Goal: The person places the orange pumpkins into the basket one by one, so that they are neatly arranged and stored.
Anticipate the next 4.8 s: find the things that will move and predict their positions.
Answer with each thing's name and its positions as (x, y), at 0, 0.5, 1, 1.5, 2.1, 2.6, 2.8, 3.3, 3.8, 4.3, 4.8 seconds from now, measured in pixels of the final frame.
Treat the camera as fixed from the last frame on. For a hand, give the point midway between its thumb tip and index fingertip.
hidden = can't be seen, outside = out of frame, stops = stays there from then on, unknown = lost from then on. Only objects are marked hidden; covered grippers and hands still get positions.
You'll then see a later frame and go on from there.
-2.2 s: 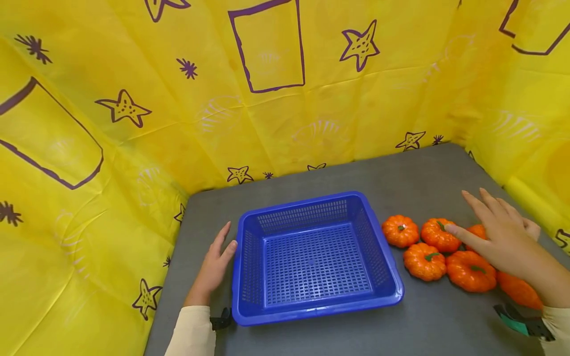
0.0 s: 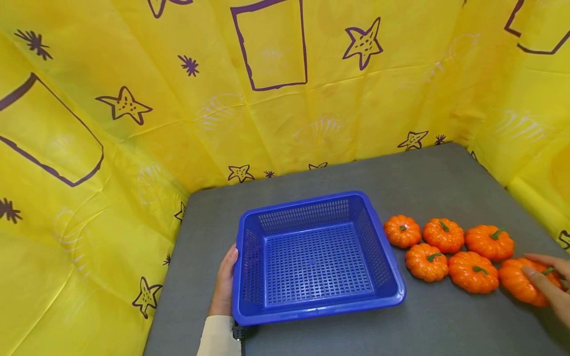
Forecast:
small orange pumpkin: (527, 281) (519, 266) (476, 248) (430, 240) (382, 234) (364, 235) (357, 234) (338, 236) (325, 234) (308, 229) (290, 225)
right hand: (526, 260) (518, 245) (476, 234) (427, 232) (375, 227) (355, 228) (348, 228) (329, 230) (313, 229) (297, 225) (279, 219)

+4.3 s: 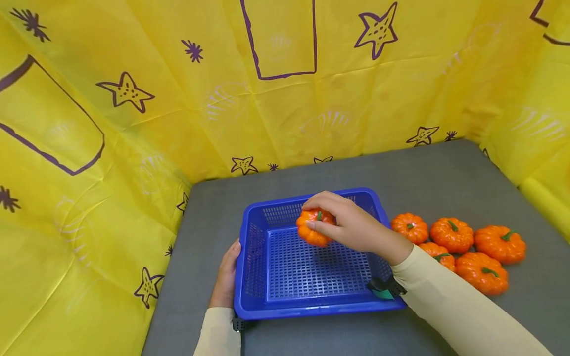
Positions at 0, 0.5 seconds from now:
small orange pumpkin: (315, 226) (296, 221)
right hand: (302, 221) (283, 213)

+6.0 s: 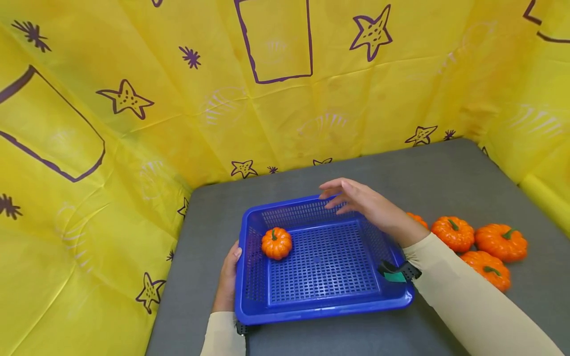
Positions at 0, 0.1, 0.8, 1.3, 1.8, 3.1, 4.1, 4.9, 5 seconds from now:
right hand: (328, 186) (334, 186) (365, 186) (398, 188) (431, 189) (505, 198) (538, 210) (514, 231) (511, 231)

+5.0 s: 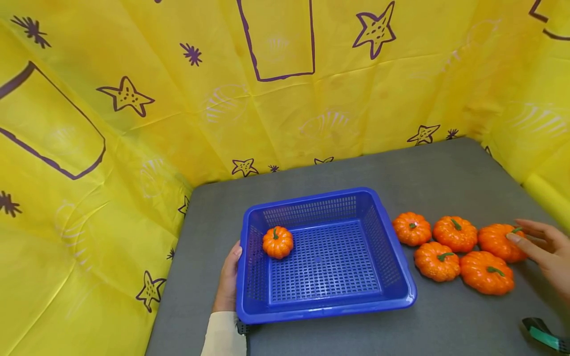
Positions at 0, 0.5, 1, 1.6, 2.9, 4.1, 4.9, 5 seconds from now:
small orange pumpkin: (503, 242) (503, 242) (504, 241) (508, 236) (487, 226) (440, 227) (402, 239) (398, 240)
right hand: (515, 231) (512, 233) (516, 234) (521, 226) (500, 214) (453, 218) (414, 231) (409, 231)

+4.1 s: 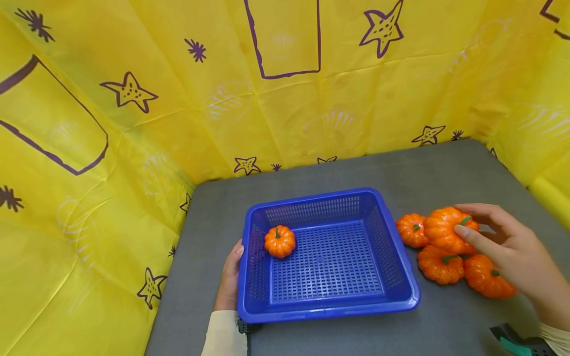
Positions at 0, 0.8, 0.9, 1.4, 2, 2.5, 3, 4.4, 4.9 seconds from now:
small orange pumpkin: (451, 230) (412, 241) (408, 243) (384, 250) (362, 254) (345, 257) (328, 263) (279, 288) (277, 287)
right hand: (459, 221) (419, 232) (414, 233) (386, 242) (362, 245) (342, 248) (324, 255) (270, 280) (268, 280)

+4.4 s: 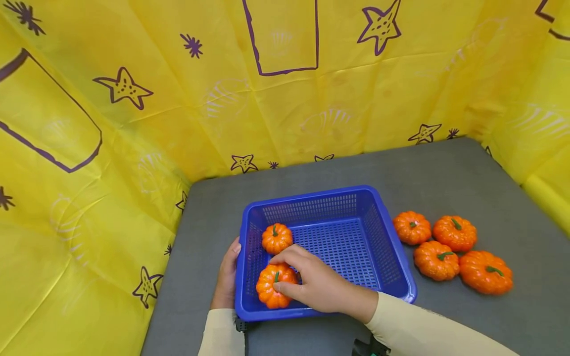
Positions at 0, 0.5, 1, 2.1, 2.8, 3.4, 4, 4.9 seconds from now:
right hand: (268, 278) (265, 278) (270, 279) (268, 277) (270, 272) (282, 264) (311, 244) (371, 220)

